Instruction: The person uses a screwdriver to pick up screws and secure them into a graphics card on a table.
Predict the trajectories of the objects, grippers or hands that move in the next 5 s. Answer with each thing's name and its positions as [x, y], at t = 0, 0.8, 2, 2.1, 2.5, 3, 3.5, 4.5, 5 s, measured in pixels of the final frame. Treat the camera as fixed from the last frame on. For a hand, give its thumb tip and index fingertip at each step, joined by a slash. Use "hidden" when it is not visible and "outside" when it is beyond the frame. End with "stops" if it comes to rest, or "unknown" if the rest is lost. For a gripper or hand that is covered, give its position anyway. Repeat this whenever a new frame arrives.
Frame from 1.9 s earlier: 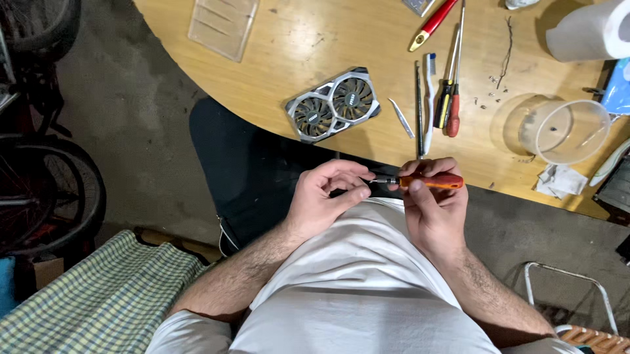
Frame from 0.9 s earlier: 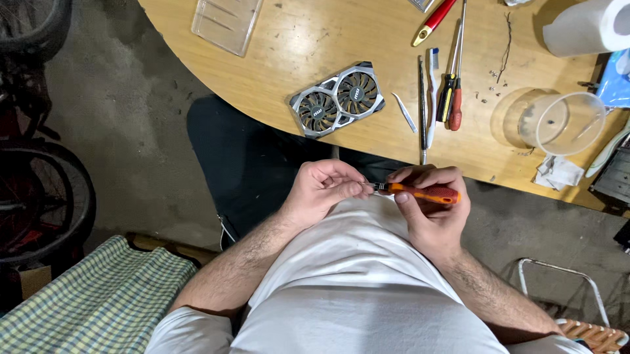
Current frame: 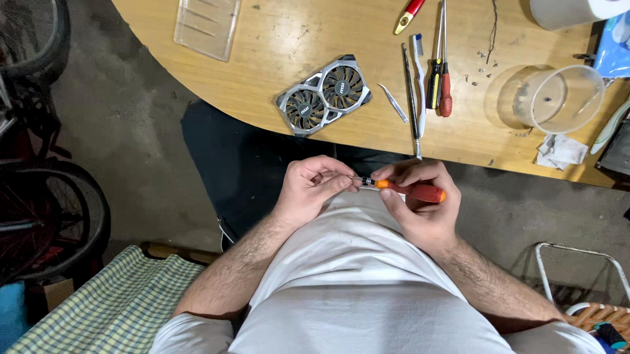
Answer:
red and orange screwdriver: [402, 189] [403, 194] [410, 171] [407, 163] [393, 133] [395, 142] [396, 191] [368, 214] [365, 212]
silver and black dual-fan graphics card shroud: [323, 97] [323, 97] [323, 97] [325, 97] [330, 105] [335, 125] [335, 163] stops
left hand: [352, 181]/[353, 173] [352, 184]/[353, 177] [316, 136]/[300, 120] [318, 131]/[285, 95] [321, 127]/[300, 88] [331, 144]/[318, 129] [327, 198]/[322, 189] [330, 194]/[325, 178] [333, 196]/[326, 182]
right hand: [382, 189]/[404, 184] [382, 196]/[401, 191] [395, 172]/[413, 169] [394, 163]/[411, 160] [378, 134]/[394, 130] [380, 144]/[398, 139] [377, 194]/[397, 188] [351, 209]/[355, 211] [349, 209]/[352, 210]

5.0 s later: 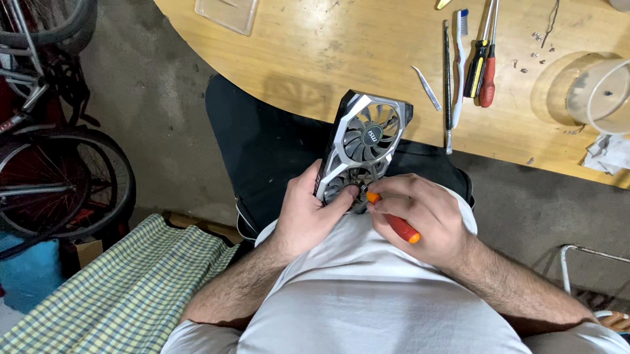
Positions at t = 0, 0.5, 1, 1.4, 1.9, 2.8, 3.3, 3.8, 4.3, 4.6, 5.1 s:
red and orange screwdriver: [388, 212] [387, 213] [392, 200] [390, 202] [398, 192] [402, 191] [405, 193] [407, 203] stops
silver and black dual-fan graphics card shroud: [361, 157] [361, 157] [358, 156] [360, 154] [371, 153] [377, 151] [380, 152] stops
left hand: [354, 190]/[348, 175] [354, 188]/[347, 178] [353, 189]/[343, 179] [350, 183]/[340, 181] [361, 183]/[349, 175] stops
right hand: [371, 207]/[374, 209] [371, 208]/[373, 209] [380, 195]/[392, 201] [385, 201]/[395, 197] [385, 187]/[393, 188] [388, 186]/[398, 185] [390, 193]/[399, 183] [393, 200]/[401, 197] [395, 195]/[397, 196] stops

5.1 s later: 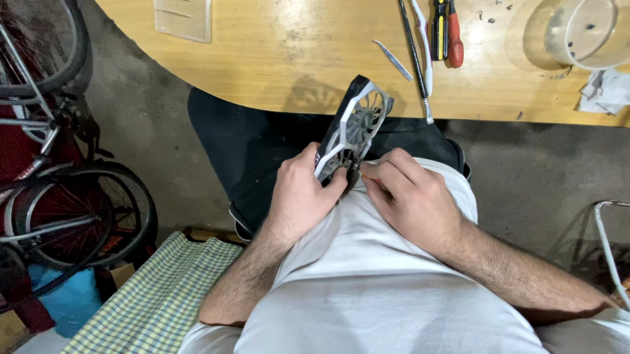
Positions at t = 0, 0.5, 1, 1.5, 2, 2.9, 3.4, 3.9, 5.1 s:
right hand: [367, 176]/[368, 177] [370, 169]/[373, 170] [360, 170]/[366, 170] [374, 171]/[374, 169] [369, 170]/[367, 170] [368, 166]/[360, 165] [369, 173]/[373, 169] [364, 169]/[368, 170] [365, 164]/[369, 164]

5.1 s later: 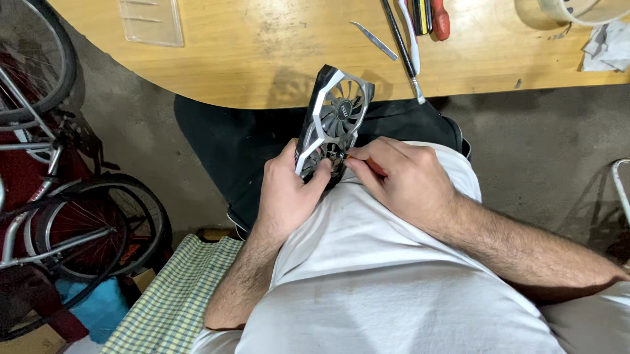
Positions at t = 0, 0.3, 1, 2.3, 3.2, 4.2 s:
right hand: [352, 157]/[356, 157] [350, 156]/[356, 159] [351, 162]/[359, 170] [355, 168]/[360, 165] [356, 163]/[362, 175] [350, 165]/[358, 165]

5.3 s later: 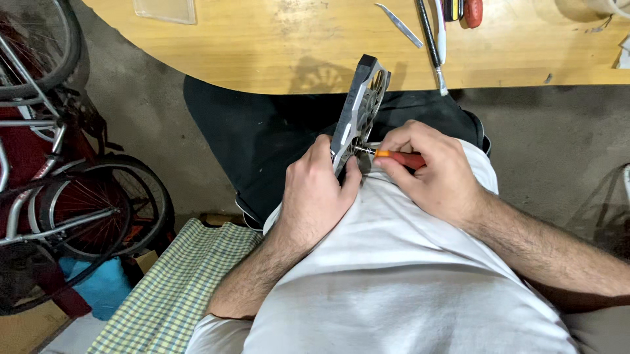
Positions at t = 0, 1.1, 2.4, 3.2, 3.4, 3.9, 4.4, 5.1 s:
red and orange screwdriver: [398, 157] [396, 160] [390, 160] [402, 148] [395, 143] [379, 141] [366, 149] [373, 156]
silver and black dual-fan graphics card shroud: [358, 120] [363, 118] [359, 116] [344, 103] [343, 101] [343, 100] [342, 102] [350, 106]
left hand: [348, 160]/[336, 148] [351, 160]/[339, 148] [344, 154]/[334, 146] [331, 139]/[329, 129] [332, 141]/[329, 125] [332, 140]/[330, 126] [333, 137]/[328, 132] [340, 140]/[331, 142]
right hand: [376, 156]/[381, 146] [381, 155]/[383, 148] [372, 156]/[372, 152] [379, 145]/[393, 149] [377, 141]/[383, 144] [362, 134]/[367, 139] [351, 144]/[364, 160] [362, 149]/[365, 153]

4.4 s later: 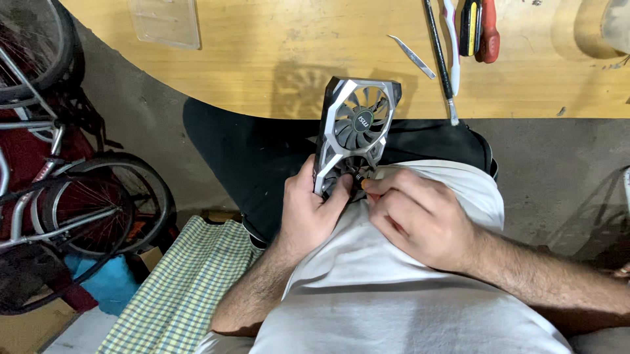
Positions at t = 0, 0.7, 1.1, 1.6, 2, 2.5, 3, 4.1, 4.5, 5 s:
red and orange screwdriver: [380, 204] [387, 210] [391, 209] [407, 205] [411, 205] [415, 199] [412, 203] [407, 203] stops
silver and black dual-fan graphics card shroud: [354, 144] [362, 147] [360, 146] [366, 148] [368, 149] [370, 150] [368, 153] [366, 156] stops
left hand: [345, 178]/[339, 173] [352, 181]/[342, 182] [356, 179]/[339, 173] [361, 183]/[346, 174] [362, 183]/[346, 173] [362, 184]/[348, 177] [363, 185]/[349, 180] [359, 186]/[346, 183] [363, 188]/[347, 180] [359, 190]/[348, 185]
right hand: [365, 198]/[378, 214] [376, 200]/[379, 206] [373, 199]/[381, 200] [388, 192]/[392, 201] [394, 192]/[395, 202] [393, 190]/[403, 195] [398, 196]/[405, 196] [395, 201]/[401, 198] [393, 201]/[400, 202] [395, 200]/[405, 209]

